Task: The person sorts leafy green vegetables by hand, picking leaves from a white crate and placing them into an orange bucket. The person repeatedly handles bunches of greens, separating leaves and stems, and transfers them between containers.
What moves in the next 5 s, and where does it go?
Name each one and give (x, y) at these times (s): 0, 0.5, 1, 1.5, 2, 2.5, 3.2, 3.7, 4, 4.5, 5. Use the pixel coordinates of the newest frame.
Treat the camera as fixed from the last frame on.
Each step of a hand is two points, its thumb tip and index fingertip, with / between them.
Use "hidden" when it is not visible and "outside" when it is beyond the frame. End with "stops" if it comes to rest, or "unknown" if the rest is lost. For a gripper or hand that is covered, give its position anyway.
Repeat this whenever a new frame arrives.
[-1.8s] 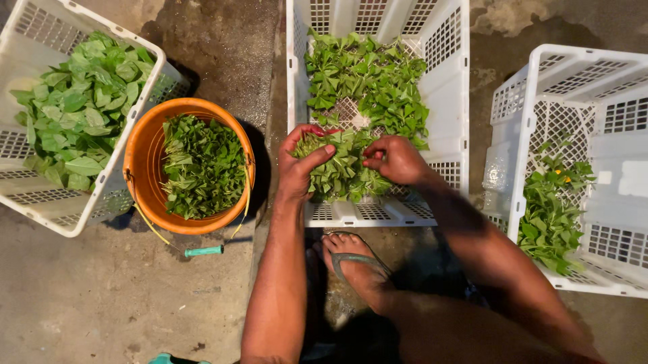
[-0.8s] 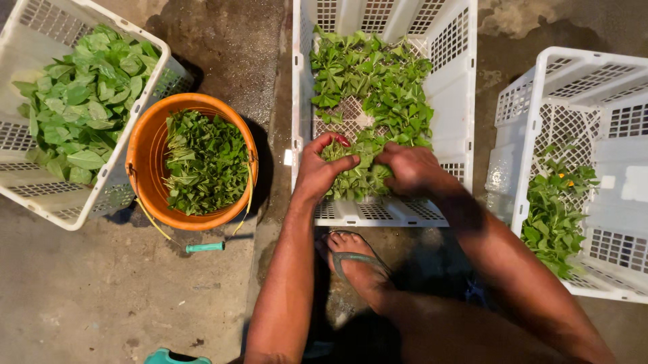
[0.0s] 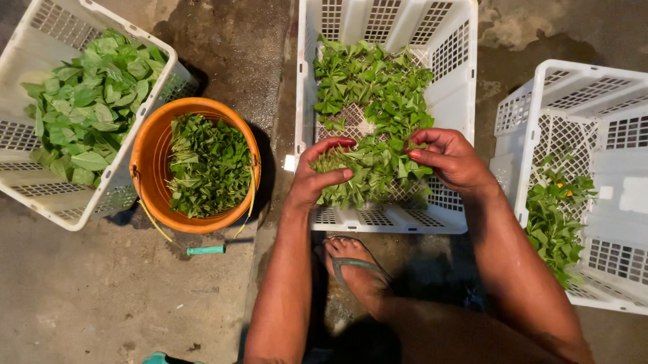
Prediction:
large bunch of leafy greens: (356, 174) (357, 187) (358, 182) (361, 187) (373, 186) (365, 187) (365, 191) (364, 190) (364, 189) (361, 189) (355, 188)
left hand: (350, 175)/(351, 143) (346, 185)/(377, 144) (346, 179)/(368, 151) (370, 191)/(371, 159) (376, 191)/(382, 162) (376, 200)/(381, 179) (376, 202)/(381, 183) (375, 203)/(379, 182) (376, 204)/(380, 184) (371, 202)/(373, 182) (362, 191)/(361, 174)
right hand: (413, 154)/(411, 147) (425, 167)/(420, 159) (409, 159)/(406, 154) (414, 144)/(410, 137) (407, 151)/(404, 145) (425, 141)/(423, 133) (400, 186)/(393, 171) (399, 180)/(392, 172) (401, 174)/(396, 168) (408, 161)/(408, 152) (374, 178)/(367, 168)

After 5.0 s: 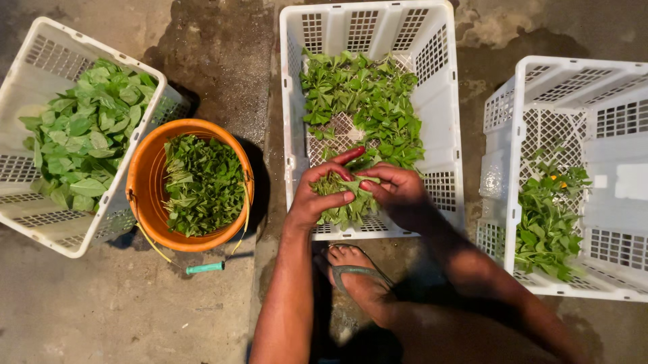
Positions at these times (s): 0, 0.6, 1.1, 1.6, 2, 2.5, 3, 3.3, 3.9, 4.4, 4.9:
large bunch of leafy greens: (345, 196) (338, 196) (345, 183) (352, 179) (351, 180) (348, 173) (343, 185) (341, 184) (360, 196) (355, 192) (350, 187)
left hand: (352, 198)/(350, 182) (334, 189)/(333, 175) (345, 172)/(335, 159) (363, 181)/(340, 136) (360, 183)/(344, 156) (355, 178)/(340, 157) (346, 183)/(335, 146) (343, 177)/(332, 145) (376, 209)/(375, 184) (365, 197)/(359, 180) (348, 186)/(343, 170)
right hand: (365, 185)/(358, 176) (365, 175)/(361, 160) (347, 113)/(344, 110) (356, 168)/(356, 164) (337, 112)/(343, 94) (346, 104)/(350, 90) (402, 148)/(394, 143) (398, 161)/(402, 152) (386, 196)/(380, 190) (389, 140)/(385, 118) (420, 126)/(417, 123)

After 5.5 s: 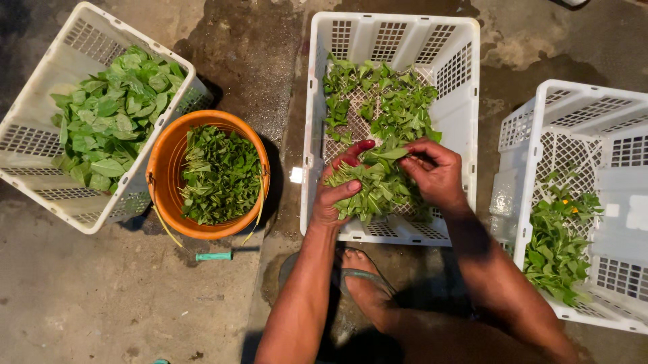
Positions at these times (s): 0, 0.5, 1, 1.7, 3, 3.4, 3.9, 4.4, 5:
large bunch of leafy greens: (369, 189) (364, 189) (372, 190) (380, 195) (363, 203) (355, 202) (354, 194) (347, 196) (317, 178)
left hand: (355, 185)/(358, 164) (344, 183)/(348, 161) (380, 198)/(378, 175) (389, 208)/(402, 168) (373, 219)/(379, 194) (362, 213)/(368, 187) (357, 207)/(360, 158) (355, 184)/(342, 153) (283, 154)/(305, 141)
right hand: (405, 160)/(406, 150) (404, 161)/(404, 152) (413, 155)/(415, 152) (405, 161)/(410, 160) (402, 178)/(394, 157) (389, 201)/(376, 175) (385, 176)/(380, 165) (349, 209)/(348, 172) (304, 204)/(304, 155)

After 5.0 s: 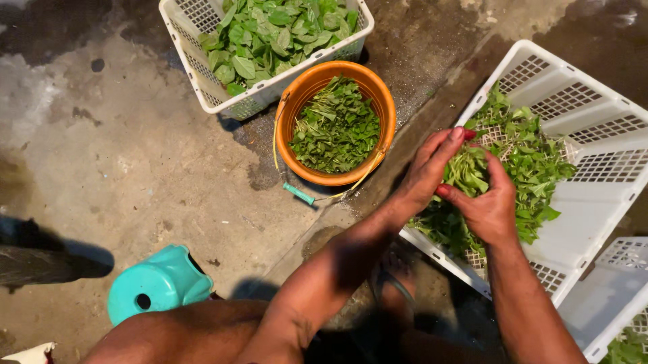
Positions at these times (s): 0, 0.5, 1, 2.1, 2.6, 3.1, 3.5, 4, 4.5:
large bunch of leafy greens: (465, 174) (427, 102) (362, 98) (382, 110) (379, 115) (345, 156) (345, 148) (336, 149) (336, 149)
left hand: (455, 134)/(469, 136) (409, 50)/(405, 61) (302, 94)/(322, 102) (345, 144)/(343, 129) (352, 175)/(351, 173) (331, 206)/(327, 187) (348, 174)/(344, 163) (366, 169)/(348, 169) (385, 173)/(360, 164)
right hand: (438, 189)/(468, 147) (403, 113)/(415, 87) (352, 114)/(352, 77) (370, 124)/(368, 91) (371, 131)/(369, 93) (363, 158)/(346, 145) (351, 160)/(341, 145) (374, 153)/(360, 123) (597, 246)/(601, 232)

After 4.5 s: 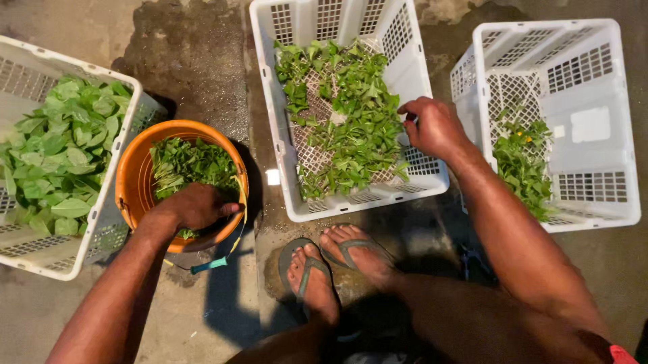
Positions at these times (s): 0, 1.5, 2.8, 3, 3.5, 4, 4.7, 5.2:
left hand: (240, 208)/(221, 217) (367, 171)/(343, 125) (330, 134)/(317, 113) (346, 136)/(333, 101) (329, 131)/(331, 115) (316, 119)/(327, 113) (316, 117)/(325, 113) (317, 121)/(325, 135)
right hand: (407, 123)/(401, 112) (374, 149)/(370, 118) (347, 133)/(341, 127) (350, 128)/(346, 122) (347, 101)/(356, 98) (343, 139)/(344, 132) (348, 119)/(346, 115) (331, 111)/(331, 104)

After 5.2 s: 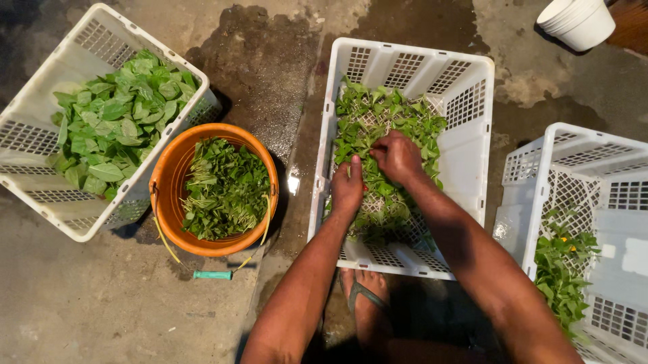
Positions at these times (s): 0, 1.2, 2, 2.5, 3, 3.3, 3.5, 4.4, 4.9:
small bunch of leafy greens: (367, 174) (367, 168) (357, 162) (367, 160) (373, 165) (363, 148) (362, 152) (367, 157) (361, 158)
handful of green leafy sprigs: hidden hidden (395, 164) (412, 166) (412, 169) (413, 170) (416, 170) (403, 170) (404, 162)
left hand: (355, 158)/(359, 174) (355, 155)/(360, 149) (358, 156)/(354, 159) (378, 157)/(375, 144) (393, 162)/(395, 151) (357, 135)/(359, 132) (352, 136)/(354, 134) (358, 140)/(359, 138) (353, 141)/(356, 140)
right hand: (372, 152)/(374, 146) (376, 158)/(374, 154) (405, 170)/(403, 157) (424, 174)/(424, 157) (427, 180)/(421, 160) (431, 182)/(423, 164) (431, 182)/(424, 164) (413, 178)/(410, 164) (415, 175)/(415, 158)

